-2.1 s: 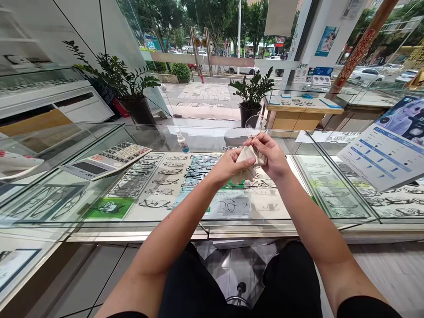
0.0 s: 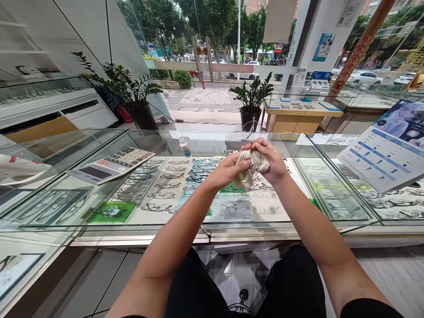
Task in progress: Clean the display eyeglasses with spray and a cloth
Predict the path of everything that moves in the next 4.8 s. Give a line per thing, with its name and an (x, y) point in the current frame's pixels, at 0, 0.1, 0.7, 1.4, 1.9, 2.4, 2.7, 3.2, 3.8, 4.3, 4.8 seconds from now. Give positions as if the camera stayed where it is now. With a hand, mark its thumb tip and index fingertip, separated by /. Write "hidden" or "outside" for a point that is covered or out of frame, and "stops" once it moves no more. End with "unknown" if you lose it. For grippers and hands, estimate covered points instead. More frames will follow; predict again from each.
beige cleaning cloth: (249, 167) (249, 166) (248, 165) (233, 153) (234, 156) (236, 154) (234, 156) (235, 153) (235, 153) (203, 173) (178, 178)
thin pale-framed eyeglasses: (252, 148) (252, 148) (252, 150) (239, 150) (239, 152) (241, 150) (239, 151) (247, 145) (262, 144) stops
left hand: (255, 161)/(252, 165) (257, 164)/(254, 164) (251, 153)/(249, 165) (232, 139)/(238, 150) (245, 150)/(240, 147) (241, 148)/(240, 147) (243, 147)/(238, 148) (226, 134)/(230, 141) (227, 134)/(230, 138) (203, 143)/(212, 159) (175, 178)/(168, 177)
right hand: (254, 144)/(256, 149) (254, 144)/(256, 149) (254, 145)/(254, 149) (241, 158)/(243, 161) (238, 162)/(240, 161) (245, 156)/(246, 158) (240, 161)/(238, 161) (254, 146)/(255, 148) (267, 136)/(267, 140) (272, 135)/(271, 138) (267, 138)/(267, 141)

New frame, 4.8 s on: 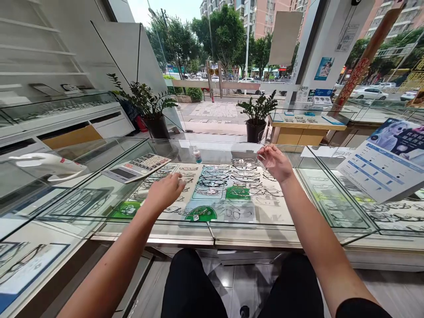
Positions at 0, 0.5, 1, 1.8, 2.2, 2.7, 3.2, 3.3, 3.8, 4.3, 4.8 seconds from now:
beige cleaning cloth: (199, 176) (182, 179) (165, 181) stops
thin pale-framed eyeglasses: (264, 153) (261, 139) (263, 137) (255, 104) (247, 100) (250, 99) (249, 100) (249, 99) (251, 100) stops
left hand: (189, 181)/(182, 180) (233, 149)/(232, 122) (251, 137)/(256, 119) (243, 118)/(237, 91) (238, 118)/(233, 88) (244, 113)/(230, 86) (240, 113)/(229, 92) (240, 112)/(228, 92) (242, 118)/(230, 91) (239, 113)/(230, 92) (243, 112)/(234, 90)
right hand: (268, 148)/(268, 151) (263, 138)/(263, 143) (264, 131)/(269, 139) (287, 110)/(287, 89) (268, 117)/(274, 92) (267, 111)/(273, 93) (267, 111)/(271, 94) (267, 111)/(271, 94) (268, 111)/(274, 95) (273, 110)/(278, 93) (273, 112)/(278, 93)

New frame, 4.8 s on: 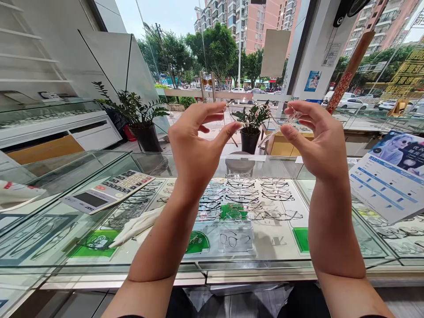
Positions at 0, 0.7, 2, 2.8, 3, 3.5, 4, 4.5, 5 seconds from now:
left hand: (243, 130)/(230, 103) (248, 127)/(233, 110) (242, 129)/(223, 110) (244, 130)/(221, 110) (247, 131)/(223, 111) (249, 129)/(224, 113) (244, 131)/(223, 117) (247, 131)/(225, 104) (247, 129)/(222, 100)
right hand: (280, 129)/(284, 106) (280, 131)/(280, 107) (271, 129)/(276, 107) (272, 130)/(275, 111) (272, 130)/(273, 111) (275, 130)/(274, 111) (277, 128)/(277, 110) (279, 124)/(285, 96) (275, 126)/(279, 98)

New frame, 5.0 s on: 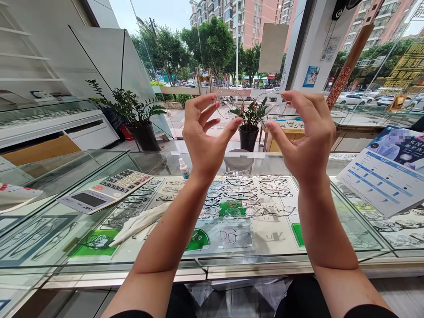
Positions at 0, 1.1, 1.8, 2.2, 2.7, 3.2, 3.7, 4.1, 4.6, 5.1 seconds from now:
left hand: (242, 126)/(216, 97) (241, 125)/(212, 100) (242, 123)/(217, 101) (243, 126)/(215, 101) (242, 126)/(211, 97) (242, 128)/(210, 101) (239, 131)/(208, 102) (239, 129)/(207, 98) stops
right hand: (270, 123)/(274, 93) (269, 123)/(271, 94) (269, 123)/(275, 95) (269, 124)/(274, 95) (270, 123)/(276, 96) (293, 110)/(278, 103) (293, 108)/(277, 105) (288, 105)/(278, 106) (290, 104)/(280, 102) (290, 106)/(278, 99)

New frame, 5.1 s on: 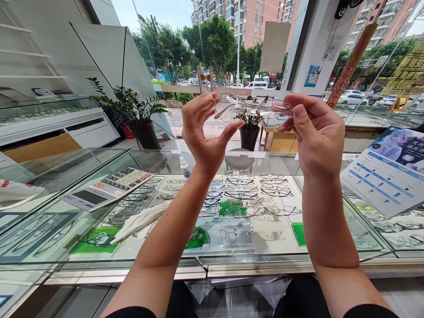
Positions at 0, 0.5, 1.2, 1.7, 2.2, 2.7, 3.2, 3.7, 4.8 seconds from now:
thin pale-framed eyeglasses: (254, 109) (255, 121) (256, 132) (256, 132) (253, 125) (256, 138) (279, 174) hidden hidden
left hand: (243, 129)/(210, 93) (251, 135)/(234, 97) (258, 142)/(248, 101) (259, 140)/(252, 99) (261, 133)/(255, 143) (253, 140)/(253, 145) (270, 172)/(268, 175) (284, 195)/(283, 196) (277, 187)/(276, 190)
right hand: (294, 105)/(281, 98) (275, 117)/(270, 115) (261, 134)/(261, 139) (258, 137)/(260, 139) (254, 129)/(254, 133) (269, 138)/(269, 146) (300, 154)/(312, 165) (299, 158)/(308, 167) (294, 159)/(305, 168)

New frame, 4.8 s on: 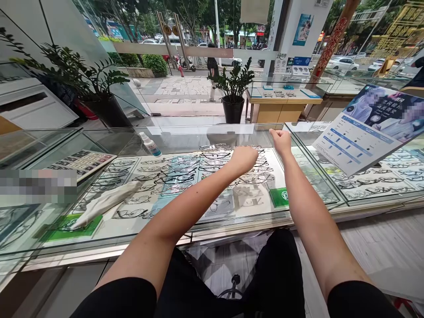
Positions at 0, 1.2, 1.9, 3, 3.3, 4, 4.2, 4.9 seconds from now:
dark-framed eyeglasses: hidden (201, 136) (200, 136) (210, 146) (212, 144) (195, 139) (201, 140) (208, 146)
left hand: (251, 160)/(251, 163) (202, 135)/(198, 139) (196, 137)/(198, 141) (211, 146)/(208, 151) (212, 147)/(210, 151) (197, 137)/(196, 142) (199, 139)/(199, 143) (200, 141)/(201, 144)
right hand: (270, 130)/(279, 139) (273, 132)/(271, 136) (199, 144)/(205, 146) (215, 144)/(222, 129) (215, 144)/(217, 130) (227, 149)/(220, 132) (217, 149)/(215, 135) (202, 153)/(204, 150)

